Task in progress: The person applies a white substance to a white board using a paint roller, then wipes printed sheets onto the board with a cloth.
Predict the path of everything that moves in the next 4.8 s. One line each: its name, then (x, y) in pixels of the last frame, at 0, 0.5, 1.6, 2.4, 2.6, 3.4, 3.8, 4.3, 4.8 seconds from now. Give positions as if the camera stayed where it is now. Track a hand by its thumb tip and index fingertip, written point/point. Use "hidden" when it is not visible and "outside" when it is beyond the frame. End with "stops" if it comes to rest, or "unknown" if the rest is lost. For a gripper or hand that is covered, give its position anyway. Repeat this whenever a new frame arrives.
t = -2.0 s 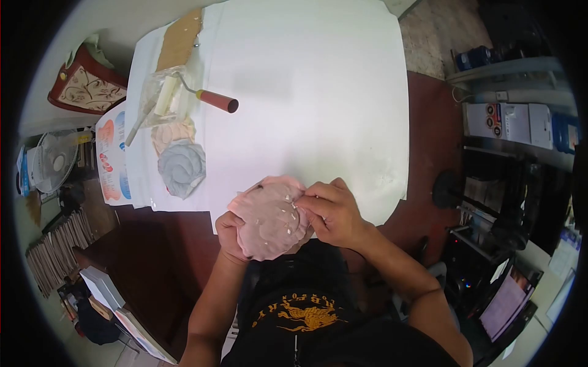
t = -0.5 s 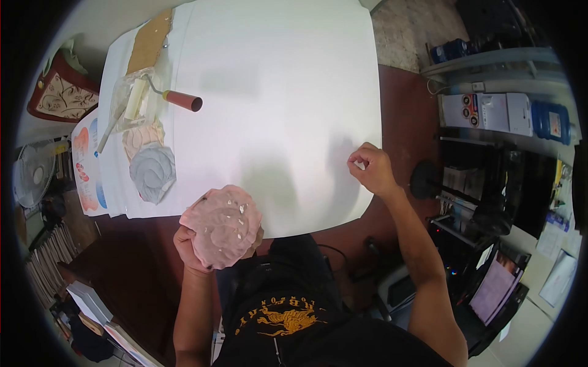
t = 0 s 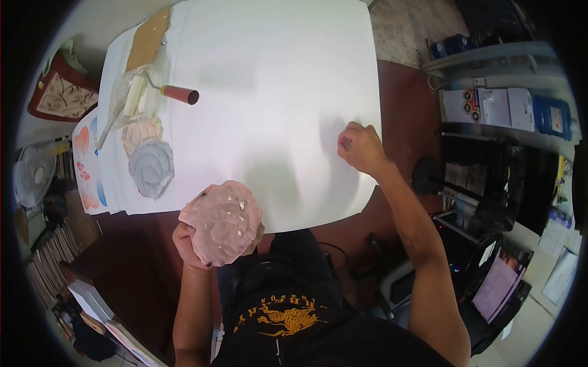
pink round cloth: (220, 222) (221, 224) (215, 228) (214, 223) (213, 224) (214, 220) (209, 221) (196, 216) (193, 206)
right hand: (342, 144)/(344, 142) (343, 164)/(345, 162) (310, 153)/(312, 154) (325, 137)/(326, 136) (361, 148)/(364, 148) (344, 166)/(347, 166) (335, 165)/(336, 164) (321, 34)/(323, 32) (309, 23)/(311, 23)

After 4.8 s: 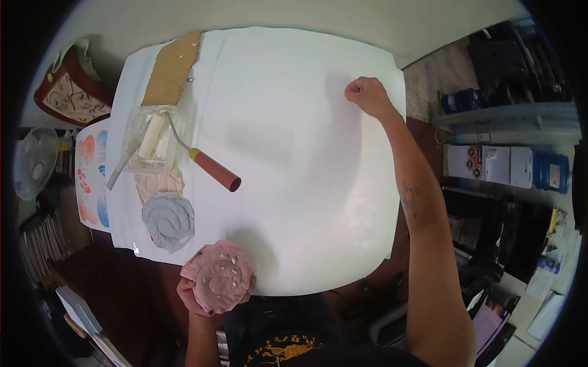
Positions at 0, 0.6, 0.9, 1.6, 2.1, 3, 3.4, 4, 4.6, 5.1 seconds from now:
pink round cloth: (219, 276) (218, 276) (219, 275) (219, 276) (223, 268) (116, 304) (78, 301) (76, 288) (79, 286) (88, 278)
left hand: (192, 281)/(204, 247) (190, 280)/(204, 248) (192, 281)/(206, 246) (192, 282)/(205, 249) (190, 277)/(207, 238) (90, 309)/(94, 280) (64, 301)/(67, 282) (66, 298)/(63, 285) (72, 296)/(68, 278) (77, 274)/(77, 265)
right hand: (348, 95)/(349, 94) (360, 87)/(361, 87) (362, 114)/(364, 112) (348, 106)/(351, 104) (299, 196)/(294, 197) (112, 311)/(100, 306) (74, 326)/(58, 317) (82, 319)/(76, 313) (71, 303)/(61, 301) (72, 297)/(69, 295)

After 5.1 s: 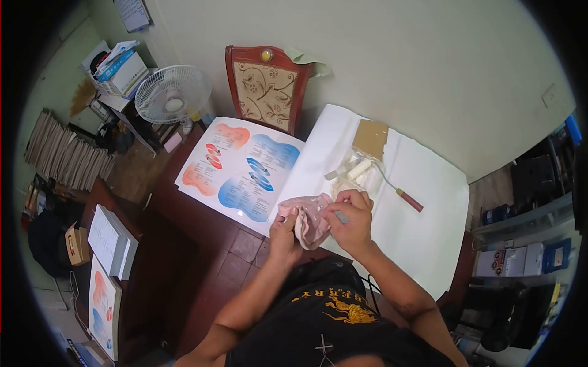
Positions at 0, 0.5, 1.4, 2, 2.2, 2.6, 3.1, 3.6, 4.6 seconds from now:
pink round cloth: (308, 218) (312, 222) (313, 227) (308, 212) (308, 206) (303, 206) stops
large white sheet with red and blue print: (423, 213) (423, 213) (423, 213) (423, 213) (423, 213) (423, 213) (424, 238) (438, 242) (429, 227)
left hand: (293, 210)/(296, 203) (296, 213)/(310, 206) (305, 223)/(314, 216) (305, 206)/(309, 207) (309, 207)/(298, 199) (332, 244)/(321, 246) (360, 270)/(356, 260) (375, 275)/(375, 267) (372, 267)/(371, 258)
right hand: (323, 215)/(327, 211) (324, 231)/(322, 218) (355, 219)/(347, 211) (384, 253)/(384, 259) (405, 289)/(401, 299) (440, 306)/(430, 312) (462, 286)/(450, 292) (480, 288)/(470, 283) (425, 269)/(422, 273)

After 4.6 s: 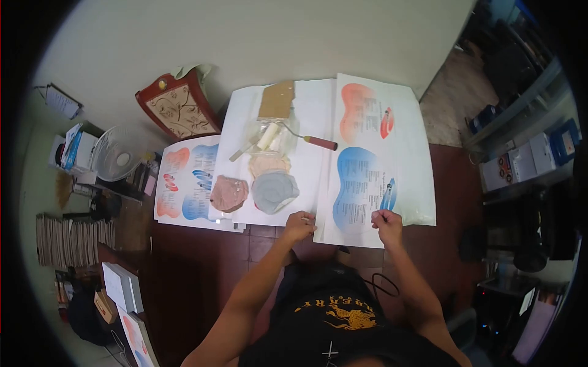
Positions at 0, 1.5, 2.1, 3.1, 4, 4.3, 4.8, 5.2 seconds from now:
left hand: (315, 228)/(313, 218) (189, 230)/(206, 226) (175, 246)/(185, 244) (185, 264)/(193, 256) (177, 295)/(176, 287) (177, 298)/(179, 293) (174, 280)/(182, 276) (177, 281)/(180, 280)
right hand: (373, 212)/(372, 218) (208, 220)/(209, 234) (190, 253)/(175, 248) (192, 261)/(189, 248) (168, 294)/(180, 295) (181, 296)/(191, 296) (179, 287)/(189, 292) (185, 281)/(195, 281)

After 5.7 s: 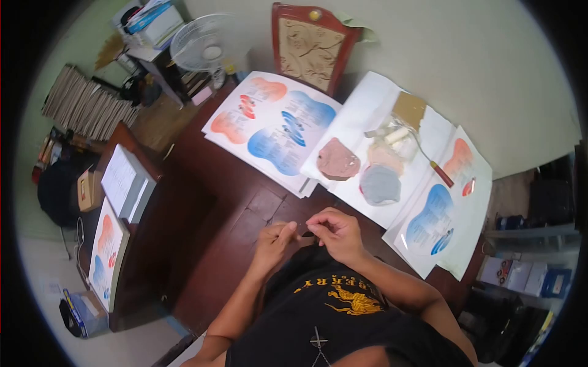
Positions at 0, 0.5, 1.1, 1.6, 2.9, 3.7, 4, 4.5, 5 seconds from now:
grey-blue round cloth: (379, 185) (382, 182) (469, 230) (473, 176) (459, 143) (463, 160) (455, 146) (460, 152) (476, 164)
left hand: (290, 222)/(293, 235) (259, 237)/(256, 241) (433, 233)/(441, 214) (431, 229)/(433, 208) (436, 230)/(435, 207) (437, 228)/(436, 205) (437, 230)/(435, 206) (434, 234)/(433, 208) (434, 234)/(432, 208)
right hand: (309, 225)/(310, 226) (378, 195)/(378, 190) (460, 227)/(462, 228) (464, 174)/(469, 166) (451, 144)/(452, 138) (454, 164)/(455, 155) (449, 146)/(449, 138) (450, 158)/(452, 149) (472, 159)/(473, 155)

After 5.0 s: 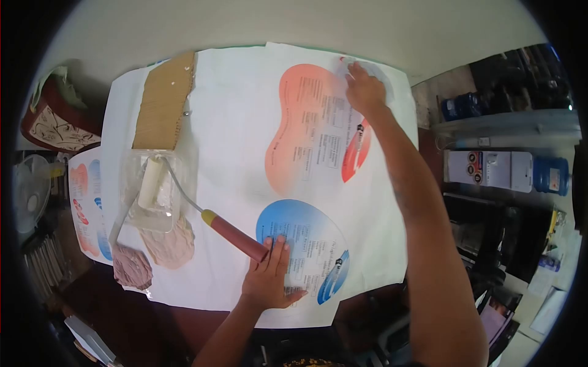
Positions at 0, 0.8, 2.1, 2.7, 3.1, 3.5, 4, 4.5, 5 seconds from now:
grey-blue round cloth: (364, 84) (368, 108) (339, 335) hidden hidden hidden (437, 296) (297, 282) (355, 82)
large white sheet with red and blue print: (312, 193) (312, 193) (316, 206) (503, 326) (480, 360) (367, 277) (289, 210) (292, 200) (292, 200)
paint roller with red-brown handle: (201, 211) (201, 211) (188, 207) (163, 250) (172, 263) stops
left hand: (303, 292)/(283, 249) (303, 293)/(282, 248) (210, 263)/(227, 268) (196, 333)/(133, 304) outside unknown
right hand: (349, 80)/(350, 69) (354, 111)/(352, 96) (343, 325)/(345, 319) unknown

